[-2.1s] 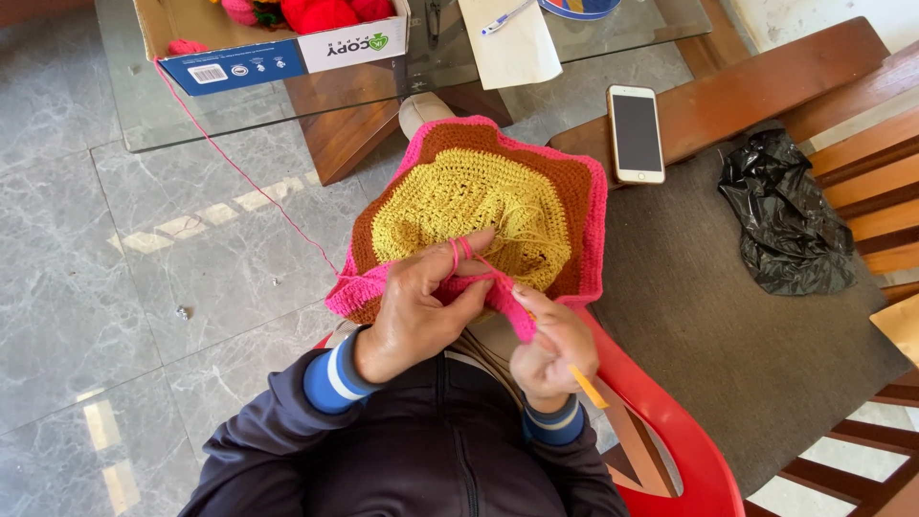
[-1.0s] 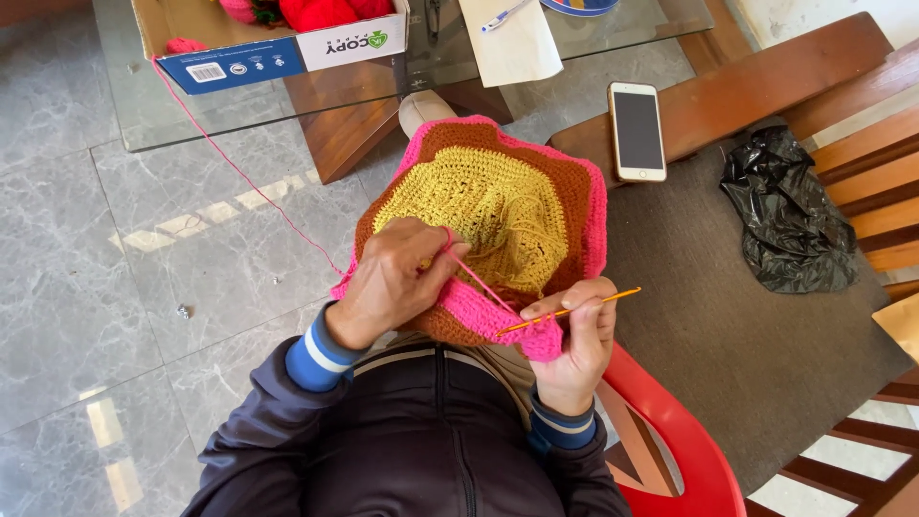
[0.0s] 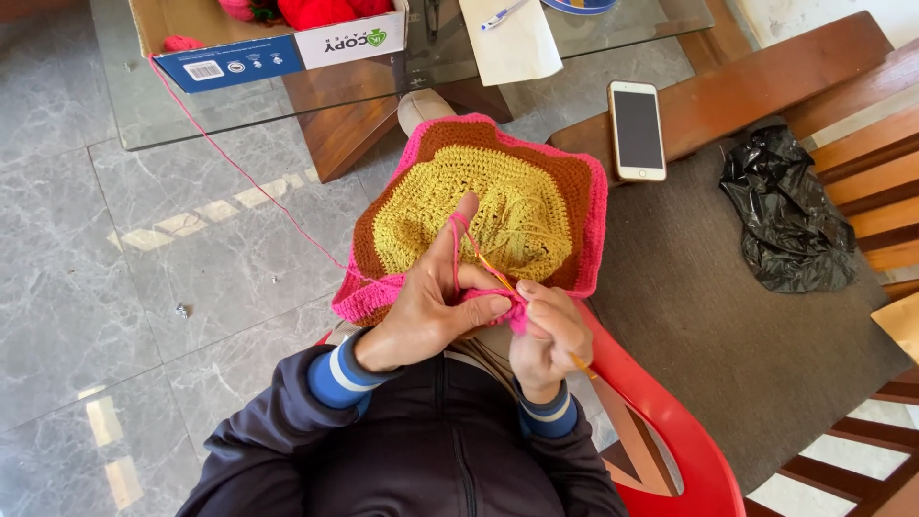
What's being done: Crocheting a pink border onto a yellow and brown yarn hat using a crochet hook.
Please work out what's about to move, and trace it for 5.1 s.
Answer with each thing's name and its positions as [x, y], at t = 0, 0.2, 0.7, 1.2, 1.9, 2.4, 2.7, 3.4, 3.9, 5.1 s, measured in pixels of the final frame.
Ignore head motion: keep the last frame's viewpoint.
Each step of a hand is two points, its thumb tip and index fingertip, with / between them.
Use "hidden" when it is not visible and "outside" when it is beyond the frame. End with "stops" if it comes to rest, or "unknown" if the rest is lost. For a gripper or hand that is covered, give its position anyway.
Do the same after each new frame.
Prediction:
orange crochet hook: [534, 316] [571, 333] [543, 314] [556, 336] [572, 337] [583, 331] [571, 346] [572, 303] [575, 300] [570, 288]
left hand: [505, 312]/[467, 200] [495, 307]/[483, 204] [518, 317]/[501, 222] [491, 306]/[494, 224] [485, 315]/[510, 250] [491, 318]/[512, 248] [476, 311]/[508, 251] [505, 303]/[514, 290] [524, 296]/[526, 296] [493, 316]/[487, 212]
right hand: [539, 325]/[532, 310] [593, 343]/[569, 325] [530, 300]/[529, 293] [569, 353]/[563, 329] [591, 351]/[575, 331] [606, 340]/[585, 330] [590, 354]/[584, 336] [578, 295]/[557, 296] [599, 312]/[623, 267] [596, 288]/[574, 278]

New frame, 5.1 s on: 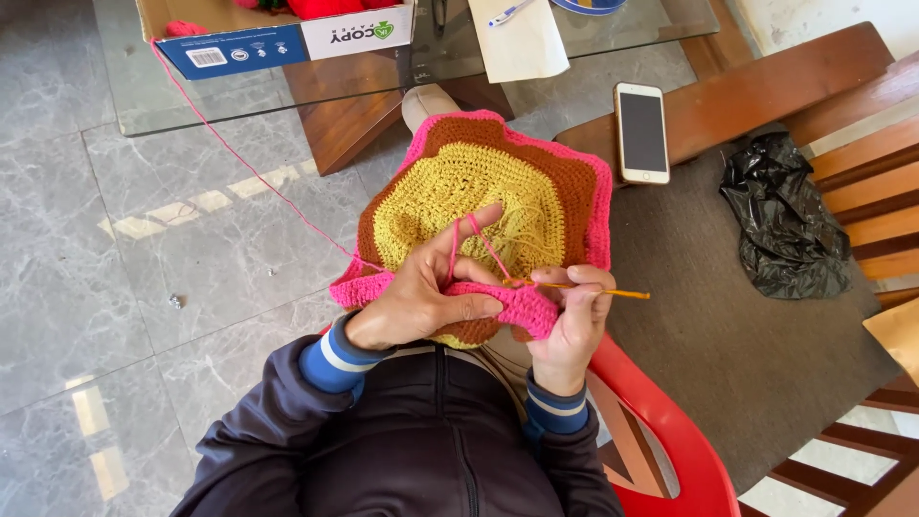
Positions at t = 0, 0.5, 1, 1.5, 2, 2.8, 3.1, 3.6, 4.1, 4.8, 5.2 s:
orange crochet hook: [576, 287] [585, 319] [576, 337] [577, 302] [577, 321] [580, 333] [595, 318] [556, 324] [590, 330] [539, 323] [563, 313]
left hand: [499, 314]/[496, 209] [495, 302]/[498, 219] [490, 291]/[499, 242] [495, 302]/[508, 278] [516, 326]/[466, 185] [505, 310]/[464, 188] [500, 305]/[475, 191] [506, 308]/[481, 208] [487, 304]/[496, 218] [524, 316]/[495, 208] [519, 314]/[492, 202]
right hand: [602, 288]/[580, 278] [572, 307]/[556, 297] [574, 344]/[560, 320] [592, 298]/[564, 296] [593, 319]/[569, 306] [577, 324]/[555, 308] [602, 303]/[565, 309] [547, 320]/[543, 300] [585, 322]/[573, 315] [519, 317]/[526, 301] [549, 305]/[539, 295]

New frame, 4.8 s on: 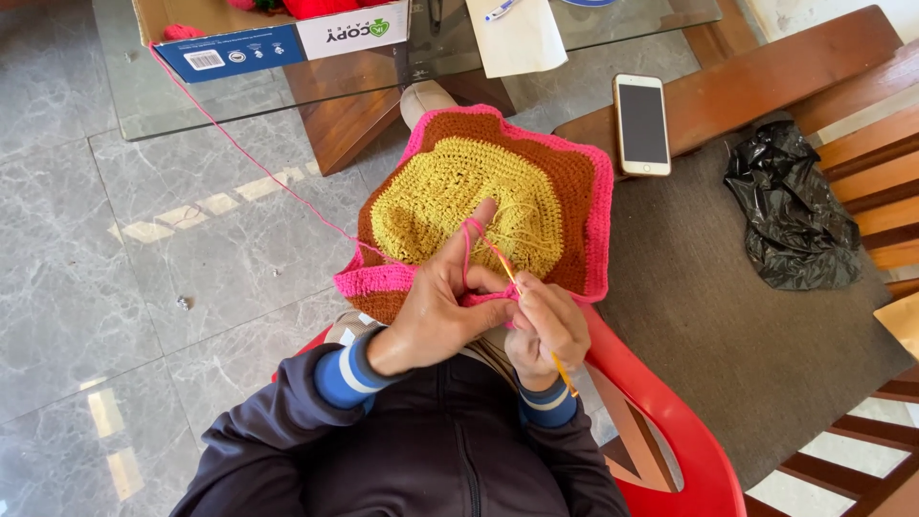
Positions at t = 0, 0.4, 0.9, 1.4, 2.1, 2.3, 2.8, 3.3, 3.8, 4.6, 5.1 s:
orange crochet hook: [536, 322] [559, 312] [556, 324] [577, 310] [582, 285] [570, 294] [597, 290] [601, 301] [552, 285] [568, 329] [575, 282]
pink yarn strand: [267, 174] [270, 173] [269, 172] [268, 172] [269, 163] [266, 165] [270, 161] [278, 156] [277, 154] [293, 146] [285, 159]
left hand: [521, 314]/[490, 207] [515, 313]/[486, 201] [498, 306]/[500, 223] [476, 299]/[494, 254] [431, 247]/[422, 265] [412, 276]/[445, 276] [469, 302]/[453, 316] [521, 316]/[513, 227] [524, 304]/[524, 247] [521, 317]/[487, 197] [500, 309]/[499, 216]
right hand: [516, 315]/[523, 300] [545, 303]/[536, 294] [556, 327]/[543, 301] [593, 306]/[574, 299] [591, 277]/[565, 286] [576, 287]/[555, 296] [611, 281]/[586, 291] [608, 297]/[583, 292] [562, 281]/[541, 275] [551, 309]/[556, 293] [600, 274]/[574, 274]

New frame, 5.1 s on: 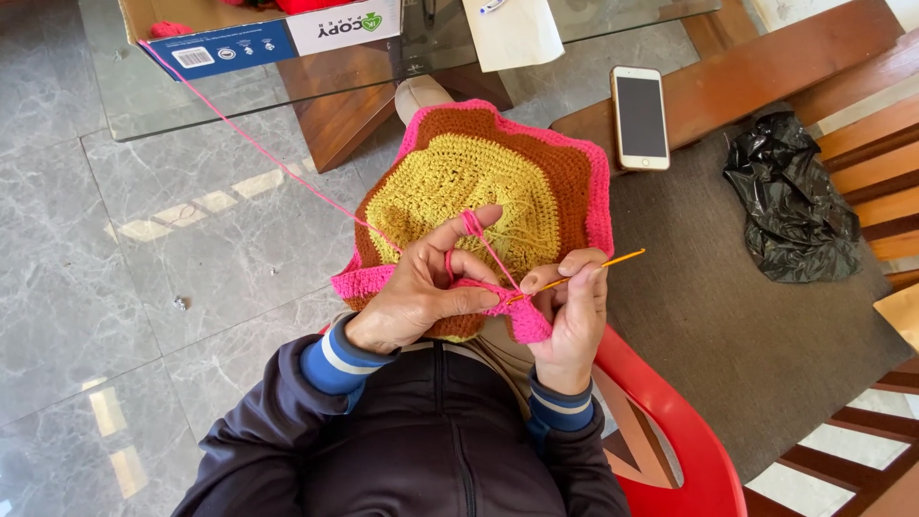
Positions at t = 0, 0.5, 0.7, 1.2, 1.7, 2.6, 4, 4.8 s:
orange crochet hook: [573, 277] [590, 293] [589, 310] [531, 321] [567, 306] [569, 296] [538, 306] [574, 309]
left hand: [496, 306]/[494, 211] [501, 312]/[494, 217] [500, 305]/[493, 219] [504, 306]/[494, 216] [505, 309]/[507, 235] [456, 298]/[464, 286] [504, 313]/[469, 188] [505, 311]/[475, 193]
right hand: [598, 269]/[571, 269] [611, 292]/[582, 289] [594, 304]/[573, 298] [514, 325]/[516, 302] [578, 302]/[549, 294] [576, 293]/[553, 292] [543, 297]/[538, 298] [583, 303]/[559, 297]

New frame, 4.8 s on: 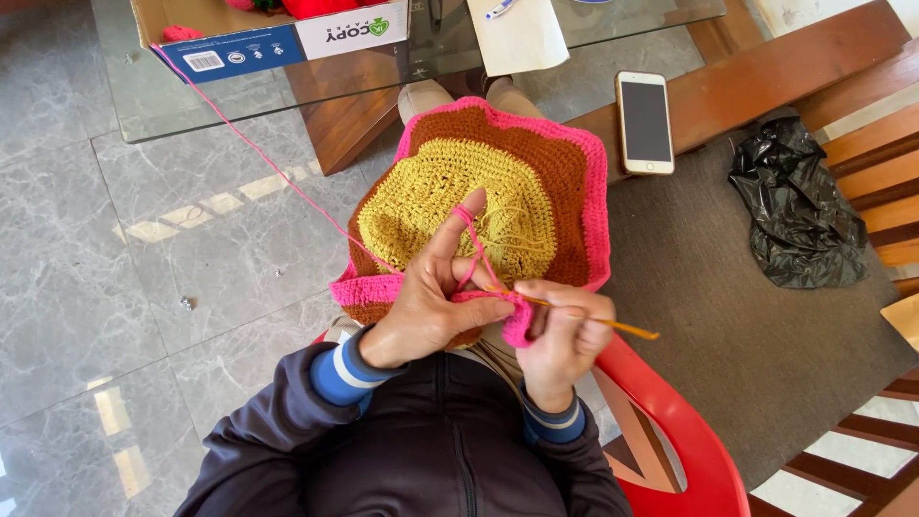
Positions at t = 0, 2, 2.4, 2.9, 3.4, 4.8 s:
orange crochet hook: [577, 313] [592, 266] [599, 287] [578, 292] [576, 300] [559, 316]
pink yarn strand: [273, 164] hidden [225, 184] [222, 195] [227, 194] [213, 207]
right hand: [586, 307]/[562, 300] [606, 261]/[588, 263] [615, 283]/[592, 281] [579, 285]/[560, 281] [574, 294]/[551, 288] [559, 321]/[545, 300]

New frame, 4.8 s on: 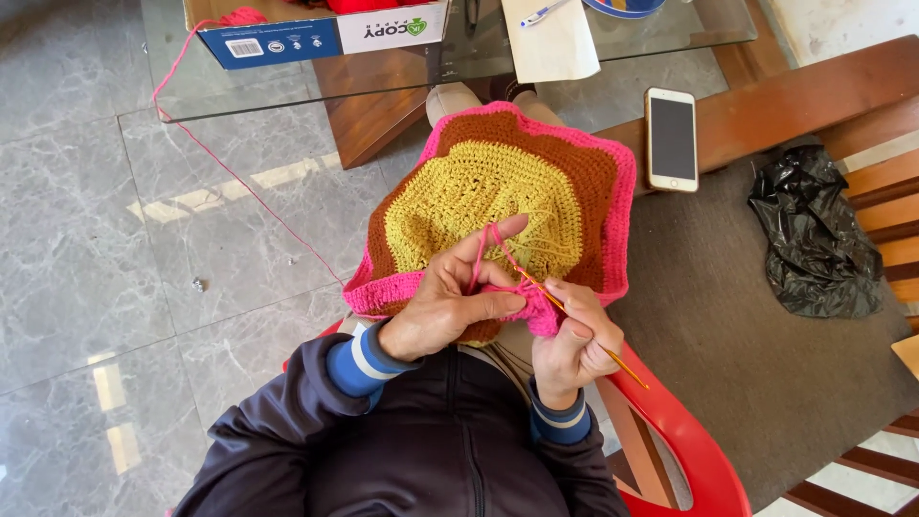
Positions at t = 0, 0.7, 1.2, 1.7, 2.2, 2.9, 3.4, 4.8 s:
orange crochet hook: [579, 325] [614, 319] [612, 322] [580, 310] [597, 299] [589, 296] [604, 296] [570, 306]
left hand: [523, 308]/[520, 218] [513, 308]/[529, 251] [514, 319]/[538, 251] [545, 308]/[526, 209] [487, 261]/[471, 284] [484, 324]/[503, 275] [476, 339]/[474, 188] [537, 342]/[526, 221]
right hand: [579, 329]/[565, 308] [634, 325]/[611, 312] [631, 321]/[611, 315] [574, 301]/[561, 295] [603, 292]/[580, 295] [604, 289]/[580, 293] [624, 287]/[599, 289] [527, 315]/[561, 275]

